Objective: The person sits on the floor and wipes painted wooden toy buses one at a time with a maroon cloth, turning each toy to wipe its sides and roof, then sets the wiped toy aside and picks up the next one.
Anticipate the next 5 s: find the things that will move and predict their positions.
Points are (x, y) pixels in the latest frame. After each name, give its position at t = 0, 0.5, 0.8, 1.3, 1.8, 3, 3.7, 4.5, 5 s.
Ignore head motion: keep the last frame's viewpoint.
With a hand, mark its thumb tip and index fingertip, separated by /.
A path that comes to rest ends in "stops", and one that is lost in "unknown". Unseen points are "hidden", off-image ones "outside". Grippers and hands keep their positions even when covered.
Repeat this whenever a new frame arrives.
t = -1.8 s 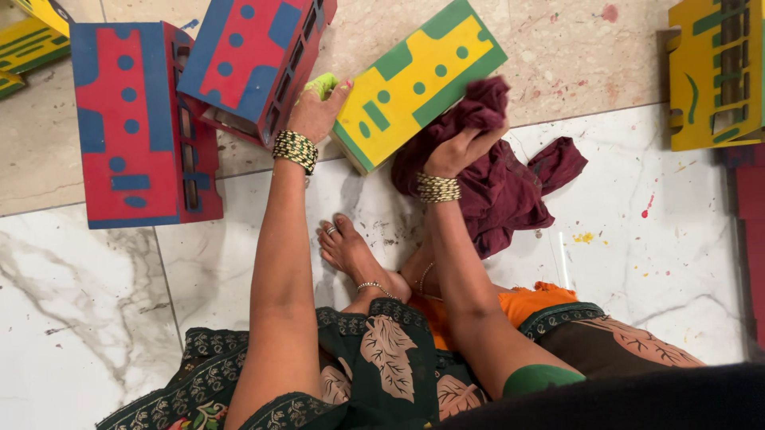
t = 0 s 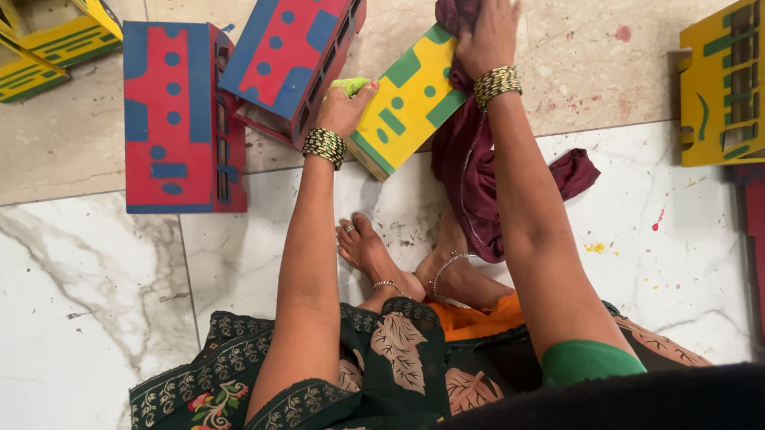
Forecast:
maroon cloth: hidden (504, 188) (504, 188) (504, 186) (471, 177) (507, 187) (487, 200) stops
left hand: (379, 79)/(377, 84) (347, 55)/(347, 49) (348, 54)/(362, 84) (329, 52)/(353, 84) (329, 51)/(363, 74) (350, 58)/(354, 79) (392, 86)/(372, 100) (390, 90)/(376, 92) (386, 85)/(383, 86)

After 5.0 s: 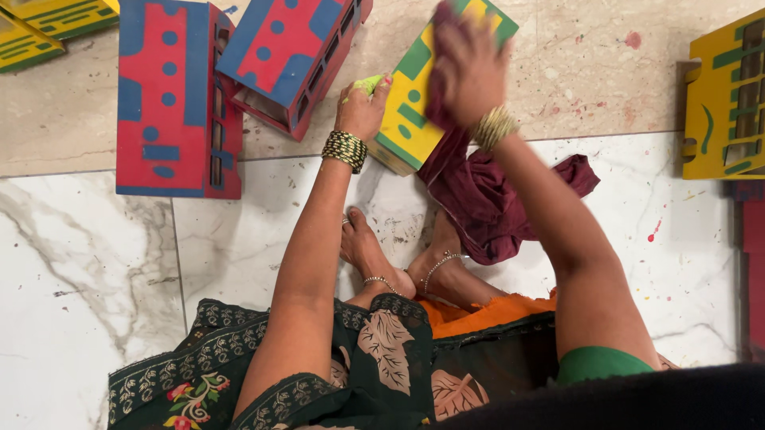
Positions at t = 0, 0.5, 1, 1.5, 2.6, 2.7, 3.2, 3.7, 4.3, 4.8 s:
yellow and green wooden toy bus: (428, 84) (438, 78) (434, 80) (444, 74) (425, 87) (433, 84) (434, 82) (439, 81) (436, 83) (398, 57)
maroon cloth: (483, 196) (490, 205) (491, 186) (506, 186) (489, 186) (492, 186) (488, 188) (481, 182) (485, 189) (475, 177)
left hand: (390, 78)/(387, 79) (388, 76)/(383, 80) (386, 78)/(384, 83) (353, 59)/(376, 74) (382, 67)/(382, 81) (401, 83)/(385, 86) (411, 94)/(390, 70) (406, 92)/(387, 79) (451, 147)/(409, 62) (348, 118)/(342, 58)
right hand: (440, 61)/(443, 24) (410, 118)/(418, 73) (471, 41)/(473, 9) (378, 136)/(361, 92) (428, 55)/(416, 28) (457, 12)/outside (444, 87)/(460, 53) (481, 47)/(521, 15) (485, 55)/(497, 39) (374, 146)/(398, 102)

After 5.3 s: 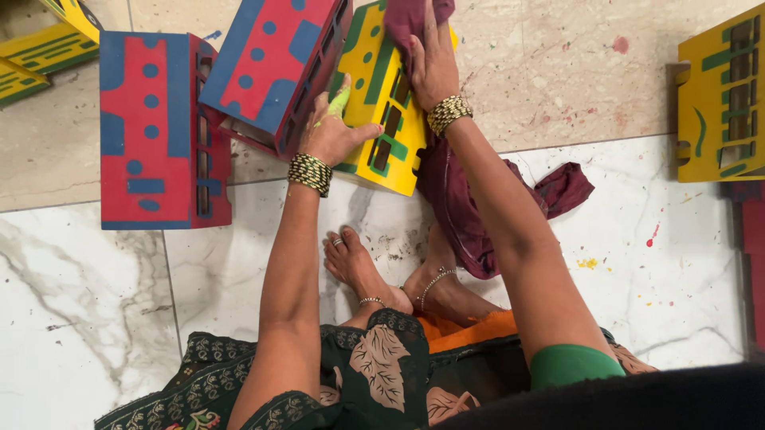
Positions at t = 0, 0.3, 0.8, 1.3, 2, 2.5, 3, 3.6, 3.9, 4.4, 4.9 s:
yellow and green wooden toy bus: (385, 96) (380, 97) (393, 83) (385, 92) (385, 92) (398, 84) (391, 88) (390, 88) (402, 85) (400, 93) (400, 95)
maroon cloth: (469, 198) (486, 191) (480, 195) (477, 199) (466, 197) (491, 193) (484, 201) (494, 204) (500, 200) (498, 203) (484, 196)
left hand: (378, 132)/(342, 74) (378, 126)/(339, 71) (379, 124)/(351, 64) (380, 129)/(348, 69) (375, 128)/(341, 73) (395, 126)/(358, 67) (393, 125)/(354, 69) (391, 121)/(350, 67) (408, 127)/(368, 69) (396, 134)/(364, 67) (390, 137)/(365, 69)
right hand: (412, 37)/outside (394, 112)/(404, 72) (373, 164)/(405, 118) (420, 63)/(440, 22) (422, 43)/(439, 7) (388, 186)/(416, 135) (427, 65)/(449, 37) (401, 113)/(411, 80) (418, 109)/(427, 100) (412, 121)/(415, 100) (464, 114)/(467, 95)

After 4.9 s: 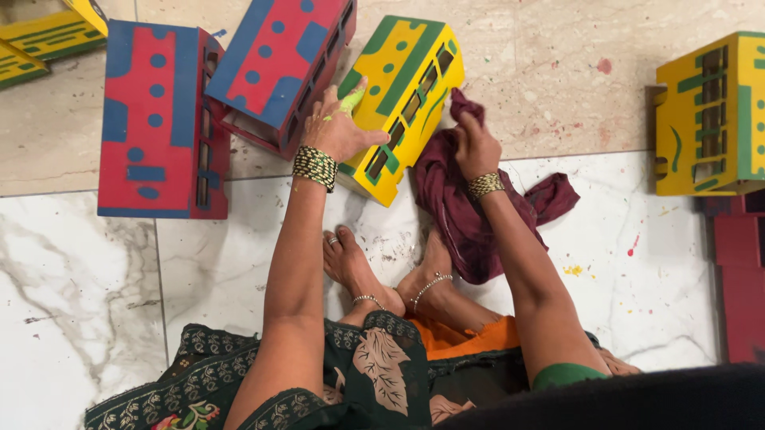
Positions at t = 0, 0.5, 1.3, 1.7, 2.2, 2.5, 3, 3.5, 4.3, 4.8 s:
maroon cloth: (473, 205) (488, 206) (487, 209) (460, 208) (488, 205) stops
left hand: (385, 143)/(363, 76) (382, 144)/(363, 79) (386, 144)/(364, 80) (391, 144)/(370, 78) (382, 138)/(360, 76) (390, 139)/(369, 77) (385, 136)/(359, 75) (382, 133)/(356, 77) (380, 128)/(352, 71) (391, 131)/(363, 70)
right hand: (456, 125)/(460, 107) (419, 130)/(430, 105) (404, 122)/(413, 84) (458, 46)/(469, 25) (449, 83)/(460, 70) (476, 100)/(478, 100) (449, 101)/(447, 87) (456, 99)/(457, 91) (400, 181)/(430, 157) (396, 173)/(418, 159)

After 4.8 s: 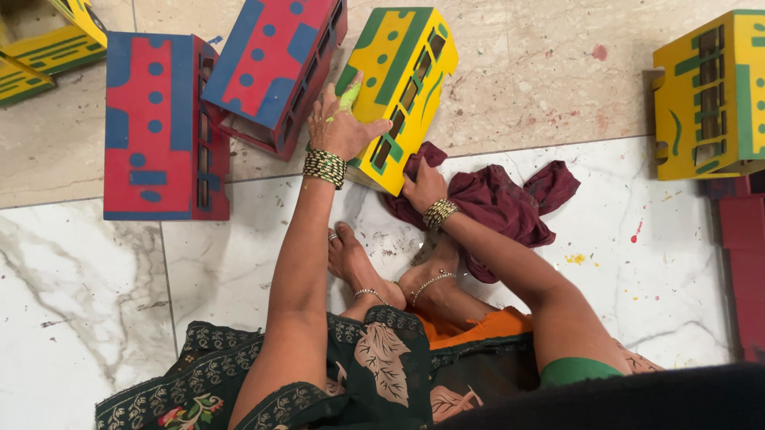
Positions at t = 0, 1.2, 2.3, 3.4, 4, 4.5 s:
yellow and green wooden toy bus: (393, 96) (395, 91) (402, 109) (397, 101) (406, 90) (420, 89)
left hand: (389, 128)/(359, 70) (392, 121)/(359, 74) (403, 120)/(364, 121) (371, 90)/(378, 91) (404, 106)/(403, 105) (434, 91)/(395, 36)
right hand: (397, 171)/(419, 155) (390, 170)/(391, 150) (496, 113)/(510, 109) (380, 177)/(391, 141) (493, 143)/(506, 128) (511, 105)/(522, 93)

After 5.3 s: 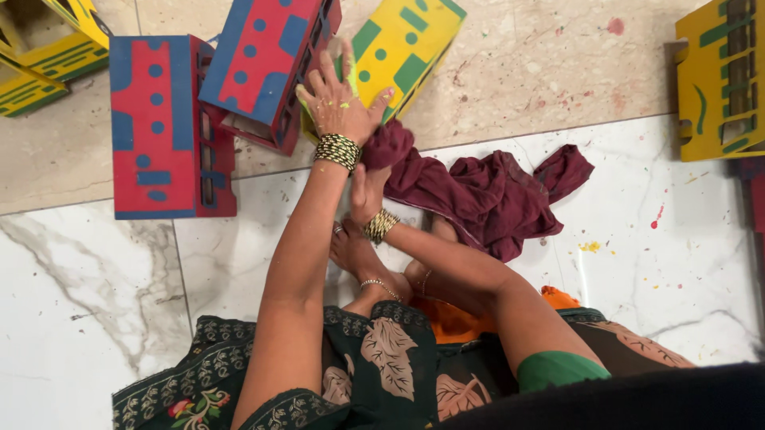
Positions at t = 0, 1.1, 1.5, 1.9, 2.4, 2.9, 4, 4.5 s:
yellow and green wooden toy bus: (385, 62) (364, 104) (377, 86) (374, 98) (386, 89) (382, 93) (382, 88) (376, 86)
maroon cloth: (483, 196) (496, 185) (475, 188) (485, 193) (482, 190) (488, 190) (502, 196) (499, 195)
left hand: (395, 87)/(338, 33) (356, 126)/(313, 78) (356, 115)/(322, 78) (370, 121)/(334, 77) (388, 126)/(356, 68) (376, 121)/(345, 63) (376, 108)/(340, 58) (381, 107)/(338, 57)
right hand: (359, 162)/(375, 131) (420, 77)/(426, 62) (351, 191)/(362, 157) (430, 66)/(440, 49) (371, 187)/(395, 155) (430, 118)/(446, 87) (395, 200)/(389, 184) (427, 167)/(422, 154)

